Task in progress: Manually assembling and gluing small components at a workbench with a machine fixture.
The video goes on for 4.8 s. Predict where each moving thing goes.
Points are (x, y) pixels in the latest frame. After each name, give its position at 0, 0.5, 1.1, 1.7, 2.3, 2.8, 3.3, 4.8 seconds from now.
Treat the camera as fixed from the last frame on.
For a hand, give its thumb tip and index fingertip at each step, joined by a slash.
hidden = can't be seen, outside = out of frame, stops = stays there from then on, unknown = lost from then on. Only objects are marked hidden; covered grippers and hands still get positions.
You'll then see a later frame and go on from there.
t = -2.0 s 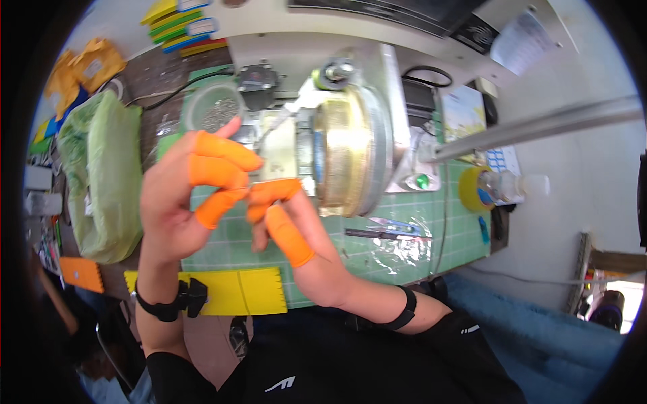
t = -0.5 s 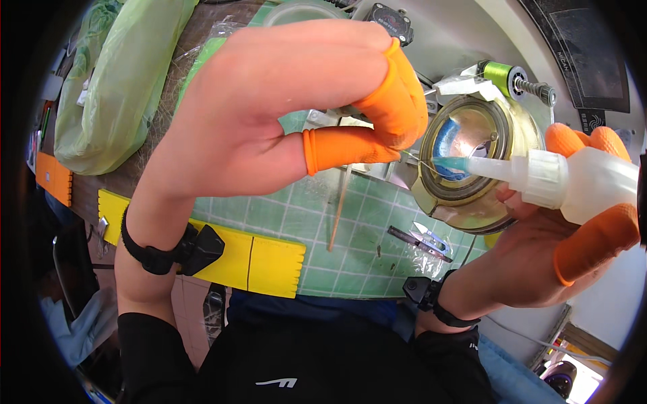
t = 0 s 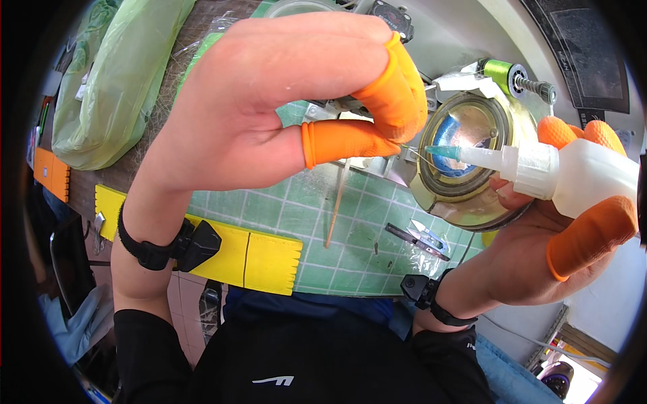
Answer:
white glue bottle with teal needle tip: (570, 175) (570, 176) (564, 175) (561, 176) (562, 174) (562, 175) (562, 176) (555, 348)
right hand: (632, 226)/(589, 128) (622, 219)/(591, 136) (537, 189)/(573, 190) (531, 181)/(573, 185) (623, 220)/(585, 132) unknown

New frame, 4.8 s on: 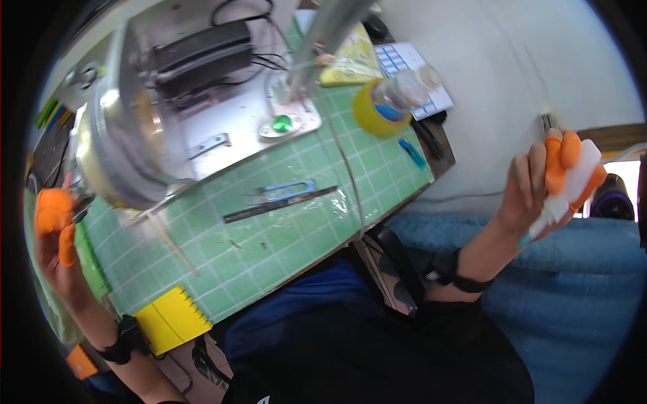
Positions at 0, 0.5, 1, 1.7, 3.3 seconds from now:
white glue bottle with teal needle tip: (568, 187) (400, 174) (404, 165) stops
blue lighter: (411, 154) (411, 154) (411, 154) (430, 151) (430, 221)
right hand: (597, 178)/(570, 151) (389, 175)/(406, 172) (398, 178)/(411, 161) (431, 162)/(431, 148) (437, 210)/(427, 232)

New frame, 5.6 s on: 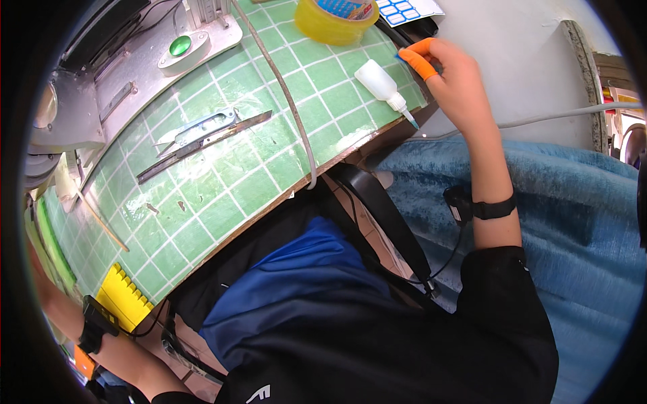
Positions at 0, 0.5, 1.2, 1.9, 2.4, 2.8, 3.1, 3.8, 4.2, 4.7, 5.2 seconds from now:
white glue bottle with teal needle tip: (381, 84) (373, 85) outside hidden hidden outside hidden hidden hidden hidden hidden
blue lighter: (403, 58) (396, 81) stops
right hand: (423, 65)/(419, 54) (376, 88)/(391, 72) (522, 2)/outside unknown

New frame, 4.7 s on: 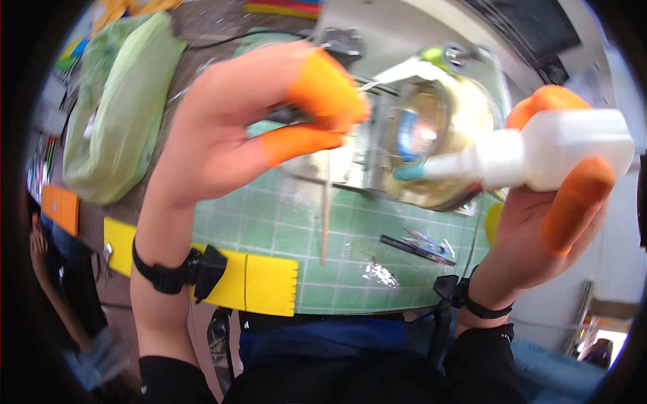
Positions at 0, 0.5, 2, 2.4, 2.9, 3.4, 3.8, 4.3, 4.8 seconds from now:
white glue bottle with teal needle tip: (546, 151) (587, 223) hidden hidden hidden hidden hidden (551, 217) (551, 217)
long black metal tweezers: (417, 250) (417, 250) (580, 265) (521, 154) (485, 152) (471, 165) (577, 270) (419, 251) (419, 251)
thin thread with small metal hook: hidden hidden (343, 138) (348, 137) (348, 132) (345, 137) (352, 145) (328, 130) hidden
left hand: (319, 149)/(321, 130) (242, 127)/(242, 106) (311, 144)/(307, 130) (320, 143)/(312, 131) (318, 143)/(314, 127) (319, 144)/(315, 129) (321, 147)/(318, 135) (300, 137)/(307, 123) (299, 123)/(317, 98)
right hand: (600, 163)/(548, 105) (587, 223)/(588, 214) (562, 259)/(534, 242) (487, 189)/(505, 121) (435, 171)/(470, 118) (412, 195)/(444, 131) (554, 301)/(563, 248) (461, 223)/(475, 210) (506, 219)/(516, 207)

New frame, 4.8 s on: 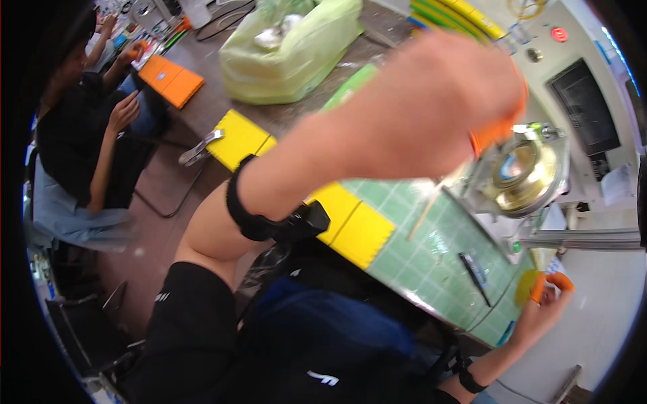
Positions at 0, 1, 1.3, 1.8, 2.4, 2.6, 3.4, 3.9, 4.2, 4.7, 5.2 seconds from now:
thin thread with small metal hook: hidden hidden (403, 303) (416, 299) (430, 295) (424, 300) (401, 273) hidden hidden hidden hidden
left hand: (485, 123)/(501, 117) (325, 270)/(325, 255) (374, 308)/(385, 292) (414, 296)/(425, 281) (409, 291)/(419, 272) (409, 299)/(416, 280) (392, 280)/(381, 217) (299, 257)/(304, 232) (136, 199)/(121, 184) (214, 180)/(215, 164) (215, 177)/(216, 160)
right hand: (540, 279)/(551, 273) (401, 377)/(386, 283) (399, 361)/(421, 295) (412, 304)/(438, 283) (422, 297)/(441, 278) (411, 309)/(436, 282) (395, 296)/(410, 277) (316, 258)/(316, 232) (298, 245)/(287, 181) (309, 247)/(298, 185) (309, 251)/(298, 188)

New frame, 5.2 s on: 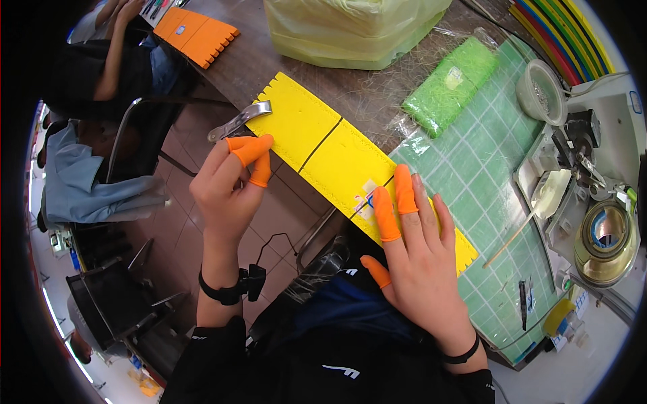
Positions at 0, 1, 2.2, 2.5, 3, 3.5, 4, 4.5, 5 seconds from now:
round plastic dish of small metal parts: (543, 93) (543, 93) (543, 93) (543, 93) (543, 93) (543, 93) (543, 93) (546, 105) (547, 70)
left hand: (260, 159)/(262, 140) (458, 373)/(453, 348) (536, 84)/(546, 76) (518, 88)/(523, 83) (536, 85)/(537, 79) (540, 81)/(543, 78) (531, 84)/(534, 71) (520, 112)/(557, 85) (534, 103)/(560, 98)
right hand: (377, 263)/(380, 193) (466, 358)/(496, 341) (499, 294)/(504, 274) (501, 278)/(515, 247) (487, 268)/(501, 240) (482, 271)/(496, 242) (480, 276)/(496, 243) (484, 301)/(489, 287) (475, 296)/(483, 294)

